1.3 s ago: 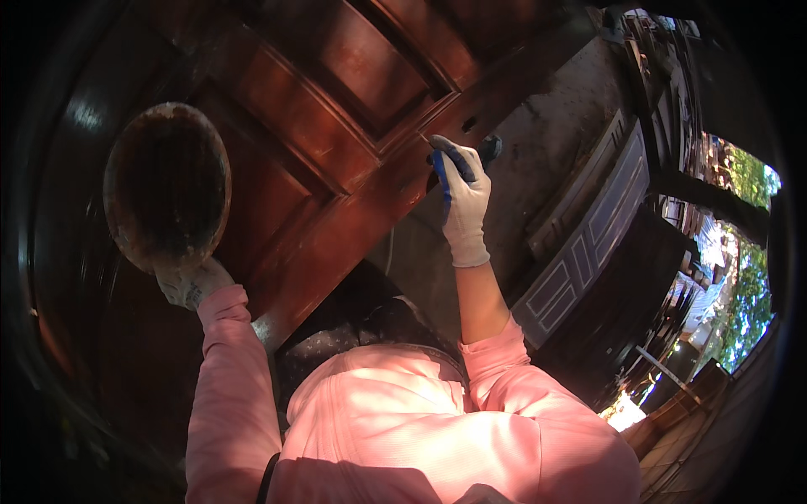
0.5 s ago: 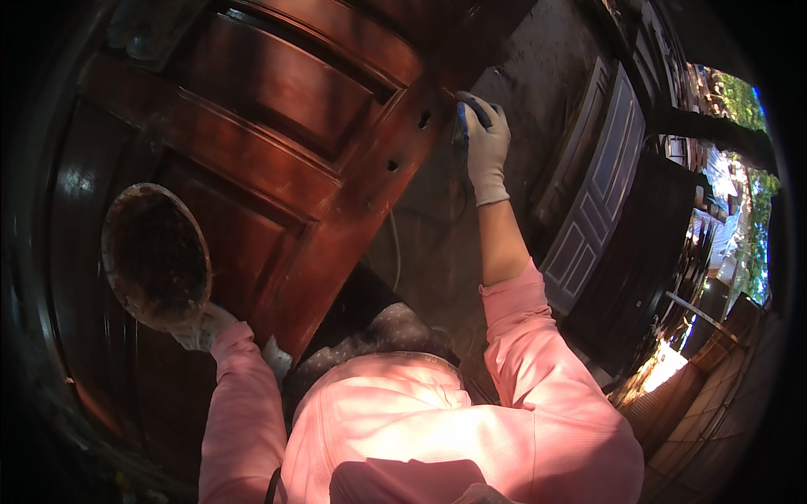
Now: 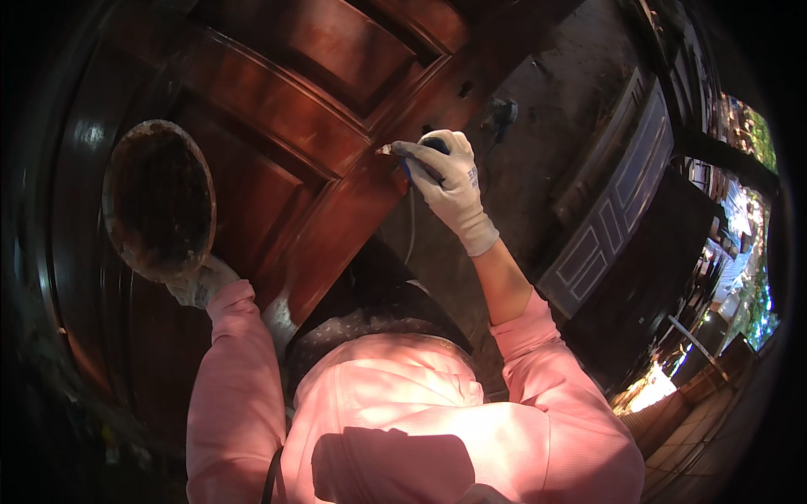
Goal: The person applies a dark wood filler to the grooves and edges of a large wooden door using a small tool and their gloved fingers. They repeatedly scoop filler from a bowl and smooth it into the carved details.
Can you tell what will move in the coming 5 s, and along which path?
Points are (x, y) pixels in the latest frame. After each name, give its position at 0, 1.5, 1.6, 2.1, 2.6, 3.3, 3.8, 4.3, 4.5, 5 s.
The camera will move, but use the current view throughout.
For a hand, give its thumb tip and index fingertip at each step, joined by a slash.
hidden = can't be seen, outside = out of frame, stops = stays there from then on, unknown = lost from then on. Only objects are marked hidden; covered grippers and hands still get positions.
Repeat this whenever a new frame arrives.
small filler applicator tool: (385, 150) (369, 153) (372, 147) (418, 184) (359, 173) (363, 175) (365, 172) (360, 171) (363, 183) (360, 168)
right hand: (408, 163)/(399, 146) (391, 169)/(379, 155) (392, 166)/(380, 153) (436, 200)/(429, 181) (380, 193)/(366, 176) stops

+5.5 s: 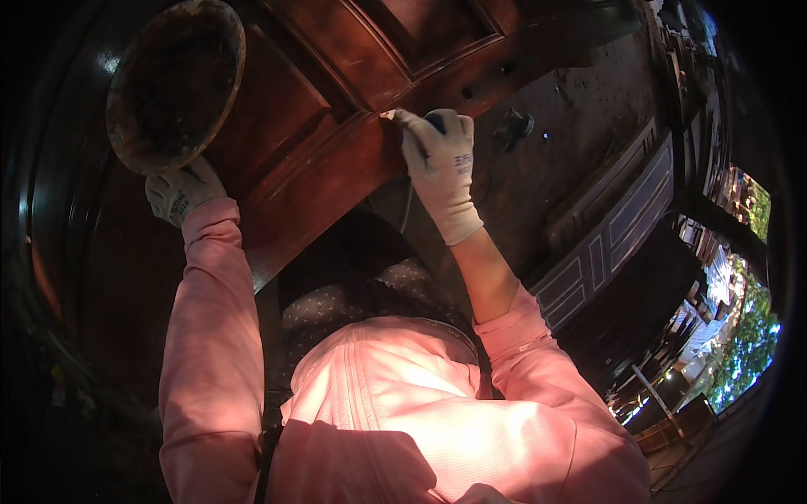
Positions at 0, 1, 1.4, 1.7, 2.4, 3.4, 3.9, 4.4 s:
round bowl of dark wood filler: (175, 86) (165, 116) (155, 174) stops
small filler applicator tool: (388, 115) (420, 170) (453, 203) (440, 215) (296, 237) (306, 235) (285, 233) (284, 233)
left hand: (192, 148)/(160, 153) (194, 151)/(163, 148) (238, 292)/(196, 296) (370, 260)/(346, 209) (326, 295)/(300, 251) (323, 303)/(314, 269) (236, 294)/(218, 270) (235, 294)/(220, 269)
right hand: (409, 138)/(399, 117) (435, 188)/(427, 172) (457, 217)/(452, 197) (449, 236)/(447, 214) (318, 252)/(309, 235) (326, 250)/(317, 232) (309, 249)/(291, 237) (306, 249)/(290, 235)

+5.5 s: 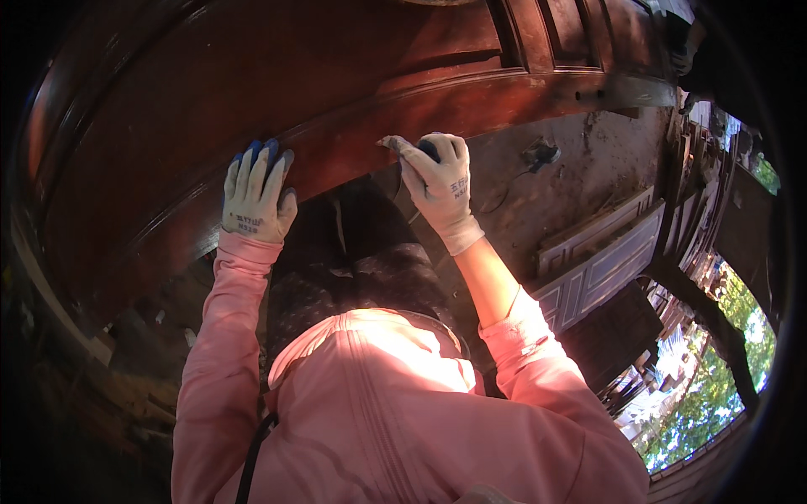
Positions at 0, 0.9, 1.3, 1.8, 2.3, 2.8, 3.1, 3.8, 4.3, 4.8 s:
small filler applicator tool: (383, 142) (421, 71) (406, 48) (406, 50) (404, 58) (452, 36) (448, 37) (442, 44) outside outside
left hand: (286, 189)/(284, 152) (235, 159)/(209, 137) (229, 164)/(201, 138) (228, 165)/(202, 138) (230, 165)/(207, 137) (232, 165)/(209, 137) (232, 165)/(208, 137) (231, 166)/(209, 137) (237, 168)/(213, 140) (240, 169)/(216, 141)
right hand: (407, 161)/(399, 143) (440, 87)/(432, 69) (420, 66)/(410, 48) (420, 69)/(412, 51) (424, 71)/(416, 56) (466, 56)/(462, 37) (457, 60)/(454, 40) (455, 61)/(447, 46) outside outside

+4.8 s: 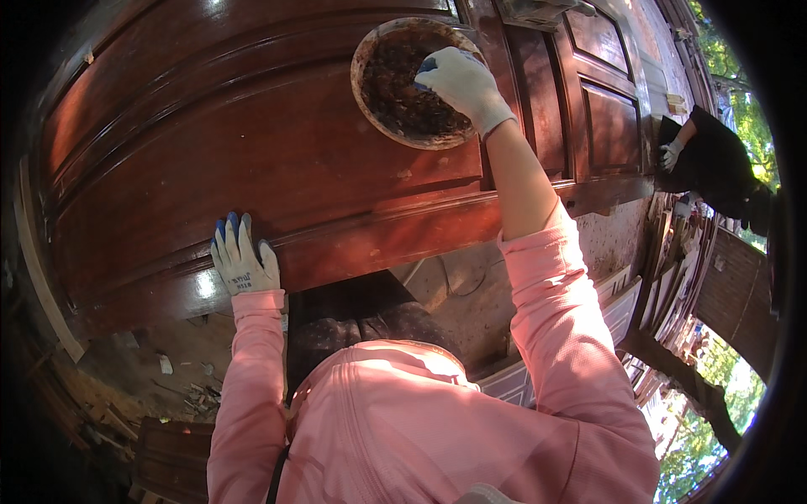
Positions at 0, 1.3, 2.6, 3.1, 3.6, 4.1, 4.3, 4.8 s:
small filler applicator tool: (416, 86) (405, 90) (221, 199) (174, 239) (194, 218) (166, 180) (160, 182) (168, 189)
left hand: (260, 243)/(244, 214) (262, 245)/(245, 216) (188, 302)/(165, 277) (145, 271)/(122, 251) (133, 216)/(109, 204) (116, 208)/(96, 204) (119, 211)/(98, 206) (122, 210)/(102, 204)
right hand: (420, 78)/(425, 73) (419, 78)/(419, 83) (225, 200)/(219, 188) (179, 244)/(173, 229) (199, 228)/(194, 212) (171, 176)/(162, 172) (164, 177)/(156, 180) (167, 184)/(169, 191)

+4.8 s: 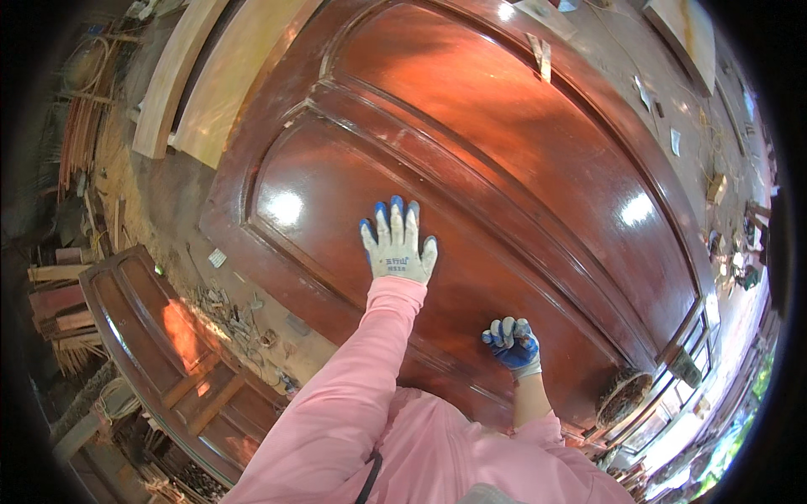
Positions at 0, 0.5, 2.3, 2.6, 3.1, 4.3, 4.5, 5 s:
small filler applicator tool: (521, 338) (494, 326) (443, 440) (410, 390) (280, 283) (275, 272) (277, 280) (276, 280)
left hand: (430, 240)/(412, 202) (435, 237)/(417, 200) (345, 325)/(336, 288) (275, 267)/(264, 252) (262, 289)/(287, 265) (267, 292)/(292, 269) stops
right hand: (525, 337)/(520, 339) (494, 325)/(489, 323) (447, 446)/(445, 440) (412, 400)/(408, 385) (293, 293)/(286, 281) (288, 285)/(279, 274) stops

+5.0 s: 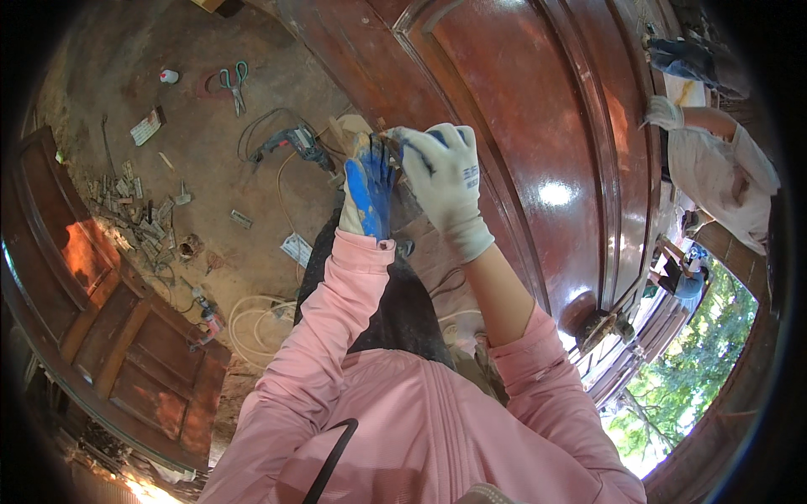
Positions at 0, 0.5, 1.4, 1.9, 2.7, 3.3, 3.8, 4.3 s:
small filler applicator tool: (386, 134) (391, 123) (440, 171) (511, 297) (517, 358) (528, 371) (527, 374) (535, 365)
left hand: (342, 153)/(362, 130) (340, 152)/(363, 130) (339, 147)/(358, 132) (413, 186)/(417, 181) (541, 262)/(553, 229) (547, 263)/(559, 224) (545, 264)/(560, 225) unknown
right hand: (408, 149)/(401, 131) (411, 143)/(404, 125) (453, 194)/(450, 174) (515, 309)/(512, 294) (515, 363)/(518, 355) (526, 377)/(530, 370) (525, 378)/(528, 372) (533, 371)/(537, 364)

